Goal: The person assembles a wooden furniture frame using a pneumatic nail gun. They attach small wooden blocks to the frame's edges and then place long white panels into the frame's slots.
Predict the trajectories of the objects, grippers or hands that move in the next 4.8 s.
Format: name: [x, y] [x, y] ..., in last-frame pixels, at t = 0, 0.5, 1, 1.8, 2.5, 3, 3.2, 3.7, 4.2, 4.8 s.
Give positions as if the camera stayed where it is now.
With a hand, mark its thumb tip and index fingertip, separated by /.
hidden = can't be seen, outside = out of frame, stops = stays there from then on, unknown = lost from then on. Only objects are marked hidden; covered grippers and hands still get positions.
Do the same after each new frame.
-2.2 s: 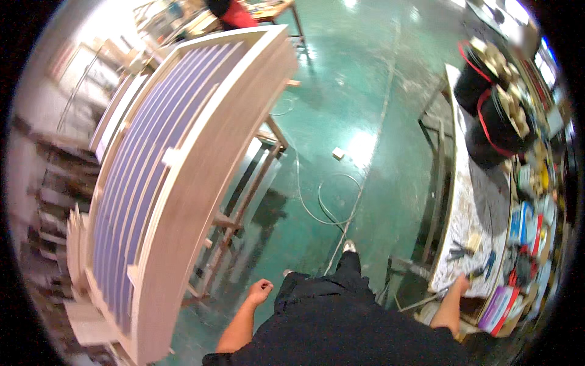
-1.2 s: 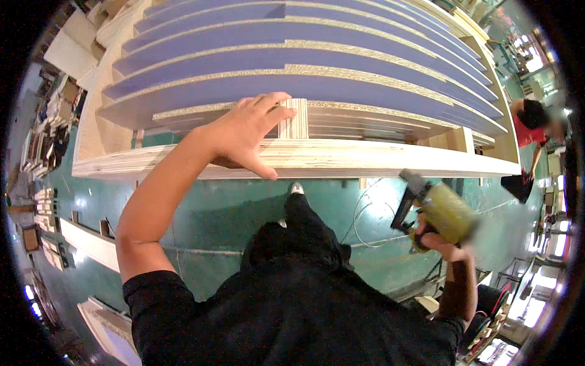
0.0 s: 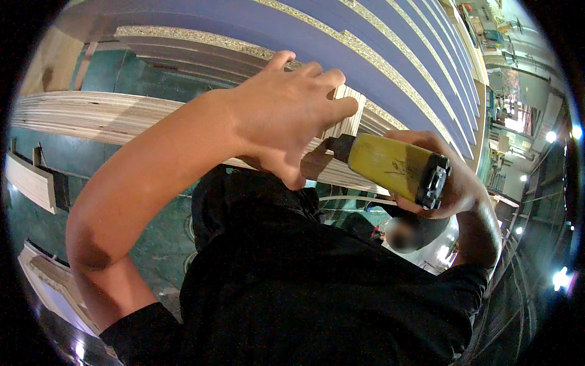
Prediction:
yellow pneumatic nail gun with scuffed body: [393, 167] [397, 167] [399, 173] [435, 236] [458, 209] [457, 199] [459, 199] [455, 201] [453, 214] [352, 253]
left hand: [288, 172]/[346, 105] [287, 173]/[346, 105] [285, 170]/[342, 106] [377, 159]/[397, 121] [419, 192]/[443, 169] [424, 190]/[443, 172] [421, 192]/[444, 172] [421, 193]/[443, 170] [420, 196]/[443, 171] [434, 195]/[437, 187]
right hand: [400, 203]/[397, 140] [406, 209]/[398, 142] [408, 208]/[394, 157] [433, 247]/[432, 233] [458, 218]/[458, 202] [456, 212]/[458, 189] [458, 216]/[459, 189] [458, 215]/[454, 194] [457, 227]/[452, 207] [353, 251]/[350, 251]

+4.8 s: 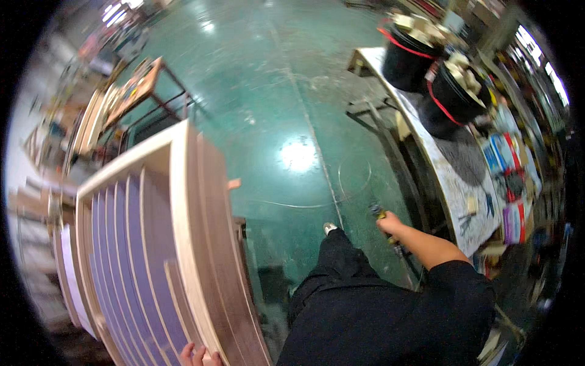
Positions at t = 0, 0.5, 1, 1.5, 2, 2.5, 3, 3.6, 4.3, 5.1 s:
yellow pneumatic nail gun with scuffed body: [381, 217] [456, 204] hidden hidden hidden hidden hidden hidden hidden hidden
yellow pneumatic nail gun with black cap: hidden hidden hidden hidden hidden [107, 121] [107, 121] [103, 124] [76, 203] [105, 298]
left hand: [221, 349]/[210, 341] [311, 220]/[307, 218] [287, 211]/[286, 216] [249, 135]/[252, 138] [241, 149]/[244, 153] [162, 149]/[163, 154] [113, 122]/[110, 125] [106, 127]/[106, 131] [85, 199]/[83, 206] [83, 295]/[83, 303]
right hand: [377, 222]/[380, 219] [453, 210]/[457, 208] [406, 173]/[407, 172] [307, 94]/[307, 97] [220, 86]/[222, 87] [198, 87]/[202, 87] [172, 110]/[173, 110] [140, 117]/[141, 118] [76, 201]/[79, 205] [108, 295]/[109, 296]

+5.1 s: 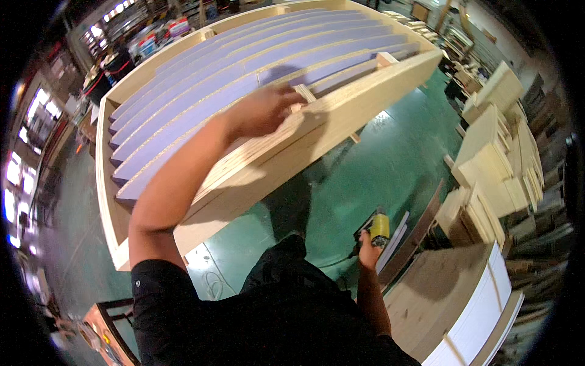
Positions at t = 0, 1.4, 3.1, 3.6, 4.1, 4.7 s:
yellow pneumatic nail gun with black cap: [377, 229] [385, 163] [327, 85] [361, 78] [433, 75] [439, 72]
left hand: [285, 116]/[308, 106] [295, 115]/[306, 101] [302, 135]/[299, 98] [306, 132]/[301, 95] [381, 72]/[368, 60] [389, 67]/[387, 62]
right hand: [366, 233]/[370, 233] [382, 174]/[377, 162] [351, 90]/[323, 89] [378, 80]/[359, 78] [445, 75]/[426, 77] [447, 77]/[433, 75]

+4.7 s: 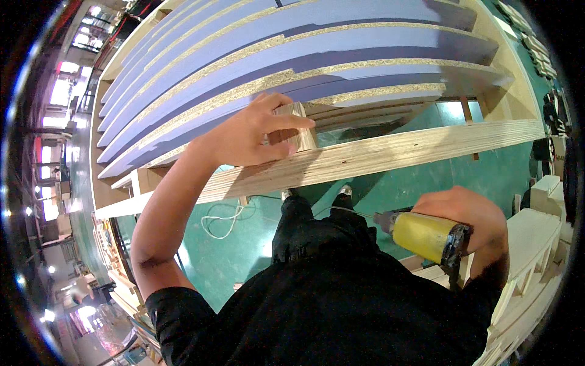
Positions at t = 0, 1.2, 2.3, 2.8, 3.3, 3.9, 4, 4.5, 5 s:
yellow pneumatic nail gun with black cap: [428, 238] [421, 236] [272, 152] [278, 152] [313, 147] [332, 146] [327, 146] [338, 238] [283, 241]
left hand: [291, 149]/[310, 125] [326, 141]/[306, 104] [292, 183]/[305, 108] [294, 184]/[308, 109] [291, 184]/[305, 106] [290, 184]/[305, 108] [292, 184]/[309, 108] [273, 201]/[266, 184] [288, 250]/[270, 234]
right hand: [437, 260]/[413, 224] [440, 249]/[412, 215] [322, 172]/[306, 150] [323, 167]/[312, 148] [366, 174]/[335, 135] [385, 171]/[349, 129] [378, 177]/[352, 139] [359, 240]/[342, 224] [309, 231]/[297, 215]

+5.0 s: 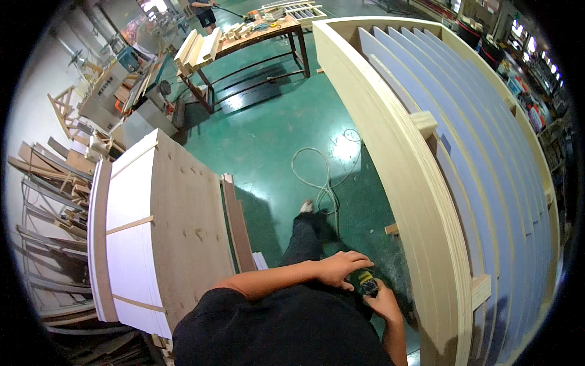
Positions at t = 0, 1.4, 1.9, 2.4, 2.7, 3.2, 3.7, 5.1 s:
yellow pneumatic nail gun with black cap: [367, 283] [229, 65] [229, 41] [235, 46] [234, 42] hidden hidden hidden
left hand: [352, 284]/[367, 266] [220, 75]/[219, 74] [220, 112]/[221, 114] [232, 100]/[235, 104] [232, 100]/[234, 104] [242, 149]/[245, 149] [229, 139]/[230, 138] [139, 133]/[140, 138]
right hand: [366, 296]/[375, 280] [239, 68]/[241, 71] [230, 47]/[237, 45] [235, 52]/[240, 48] [239, 55]/[237, 52] [211, 103]/[210, 103] [129, 141]/[127, 142] [126, 162]/[123, 164]

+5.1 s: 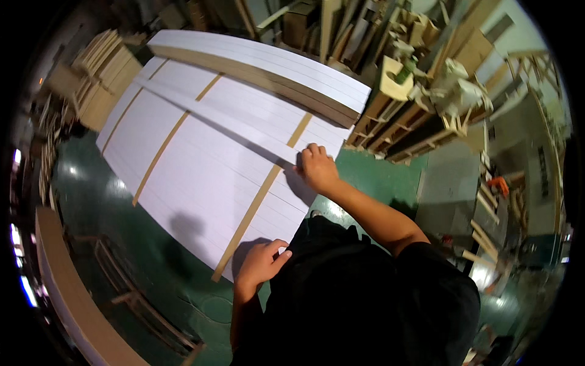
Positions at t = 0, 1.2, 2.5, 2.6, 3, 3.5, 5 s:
bundle of long white panel strips: [261, 70] [268, 83] [276, 101] [279, 98] [285, 107] [296, 112] [266, 117]
left hand: [291, 253]/[288, 245] [307, 199]/[305, 192] [369, 178]/[360, 180] [373, 172]/[360, 176] [393, 188]/[379, 189] [364, 187]/[373, 191] [205, 86]/[210, 89]
right hand: [297, 169]/[307, 156] [334, 144]/[361, 122] [389, 162]/[375, 152] [381, 167]/[365, 154] [398, 188]/[381, 171] [414, 184]/[393, 181] [448, 215]/[433, 216]

